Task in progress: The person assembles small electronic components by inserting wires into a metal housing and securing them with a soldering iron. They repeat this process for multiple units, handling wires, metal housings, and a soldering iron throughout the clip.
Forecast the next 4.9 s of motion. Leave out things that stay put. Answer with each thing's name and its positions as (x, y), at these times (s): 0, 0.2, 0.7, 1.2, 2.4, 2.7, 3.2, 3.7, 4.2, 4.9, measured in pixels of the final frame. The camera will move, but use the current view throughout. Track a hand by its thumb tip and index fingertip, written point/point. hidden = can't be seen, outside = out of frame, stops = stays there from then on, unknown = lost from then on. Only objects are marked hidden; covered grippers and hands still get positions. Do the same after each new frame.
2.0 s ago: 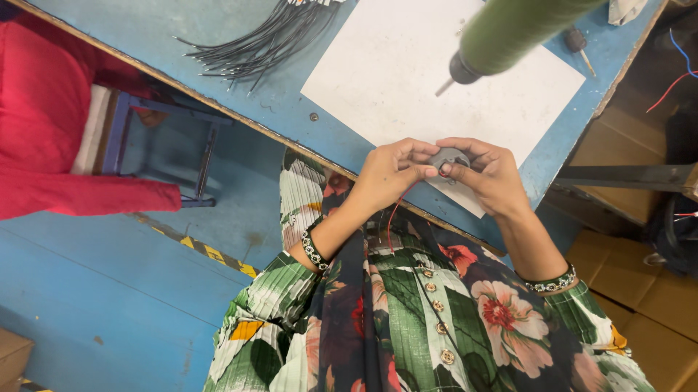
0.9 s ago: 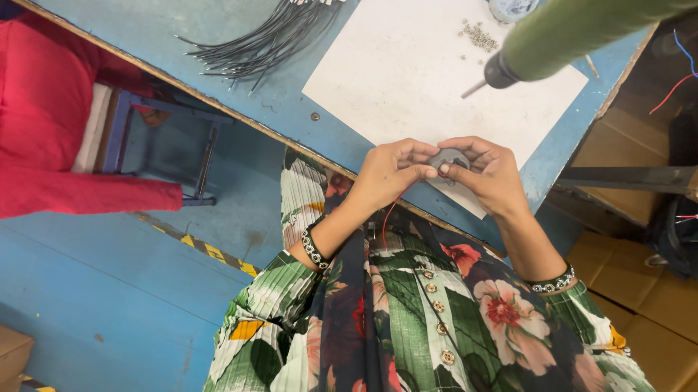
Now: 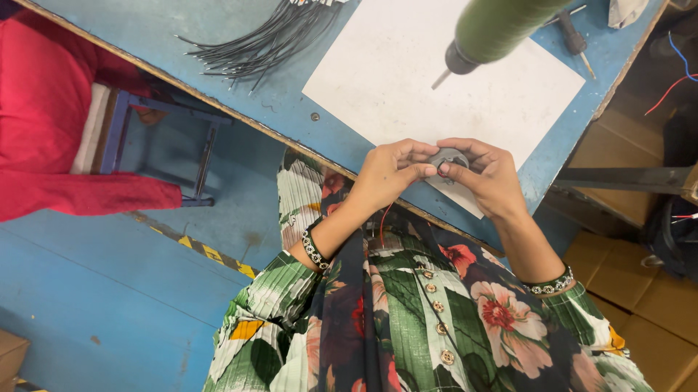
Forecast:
round grey metal housing with LED and red and black wires: (448, 164) (449, 164) (448, 164) (437, 157) (442, 161) (443, 162) (440, 162) (434, 162) (434, 165) (424, 164)
left hand: (431, 170)/(434, 151) (430, 169)/(435, 151) (431, 170)/(434, 151) (420, 153)/(429, 145) (425, 164)/(427, 149) (426, 165)/(427, 150) (424, 166)/(425, 150) (393, 179)/(386, 164) (403, 169)/(397, 169) (394, 157)/(388, 157)
right hand: (443, 167)/(440, 146) (442, 167)/(439, 145) (442, 164)/(439, 146) (458, 154)/(439, 134) (438, 162)/(433, 142) (438, 162)/(434, 144) (435, 159)/(430, 145) (431, 158)/(424, 143) (429, 161)/(423, 148) (423, 159)/(412, 142)

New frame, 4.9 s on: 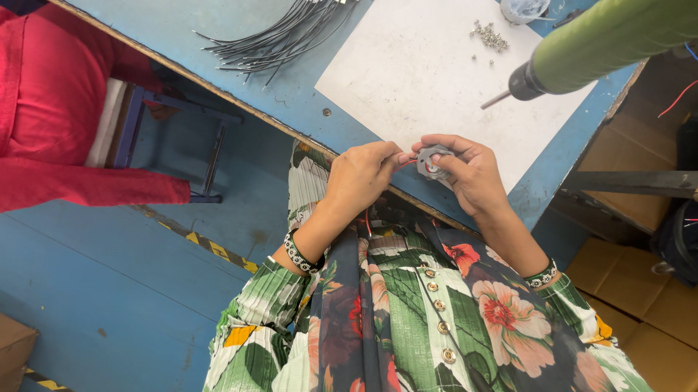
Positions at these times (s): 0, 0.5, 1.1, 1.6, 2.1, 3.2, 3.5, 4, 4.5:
round grey metal housing with LED and red and black wires: (436, 163) (438, 164) (439, 164) (434, 157) (422, 147) (437, 164) stops
left hand: (407, 155)/(400, 155) (407, 158)/(403, 158) (409, 155)/(405, 155) (399, 150)/(402, 147) (428, 170)/(414, 124) (424, 181)/(430, 144) (424, 183)/(433, 147) (425, 180)/(427, 145) (425, 181)/(427, 146)
right hand: (435, 158)/(424, 142) (435, 159)/(425, 143) (432, 160)/(424, 143) (434, 153)/(427, 134) (447, 143)/(428, 123) (434, 163)/(431, 143) (435, 164)/(438, 147) (433, 162)/(430, 143) (431, 163)/(431, 143)

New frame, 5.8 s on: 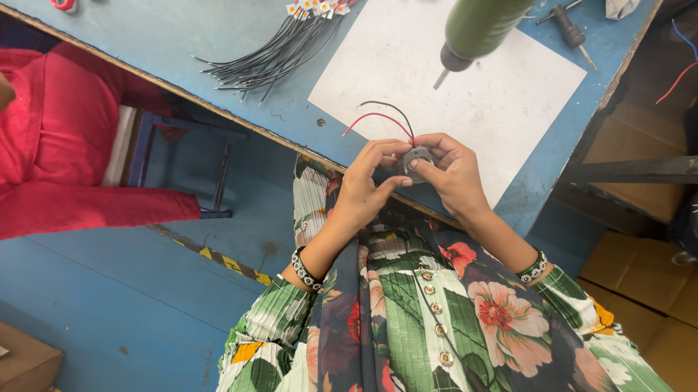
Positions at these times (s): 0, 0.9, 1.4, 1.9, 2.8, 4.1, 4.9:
left hand: (409, 182)/(407, 148) (410, 182)/(402, 150) (411, 183)/(403, 152) (412, 183)/(403, 151) (412, 181)/(403, 149) (414, 177)/(404, 144) (409, 168)/(400, 138)

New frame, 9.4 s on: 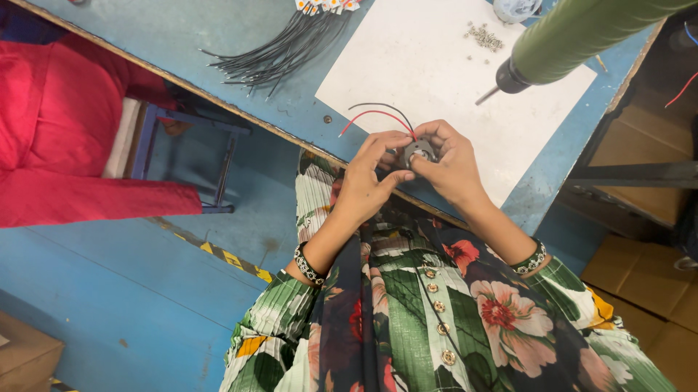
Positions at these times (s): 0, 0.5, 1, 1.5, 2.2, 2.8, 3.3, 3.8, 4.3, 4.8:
round grey metal housing with LED and red and black wires: (420, 156) (419, 153) (421, 155) (413, 154) (409, 167) (376, 189) (262, 195) (62, 61) outside outside
left hand: (411, 175)/(409, 139) (412, 170)/(406, 138) (416, 174)/(407, 141) (411, 172)/(400, 130) (402, 146)/(399, 142) (384, 163)/(369, 134) (365, 142)/(353, 120) (179, 29)/(146, 12) (199, 44)/(144, 27) outside
right hand: (414, 156)/(413, 135) (417, 147)/(410, 134) (419, 152)/(413, 137) (415, 168)/(416, 120) (405, 185)/(421, 113) (396, 180)/(427, 112) (388, 193)/(425, 120) (393, 170)/(408, 121) (411, 161)/(405, 160) (404, 166)/(403, 158)

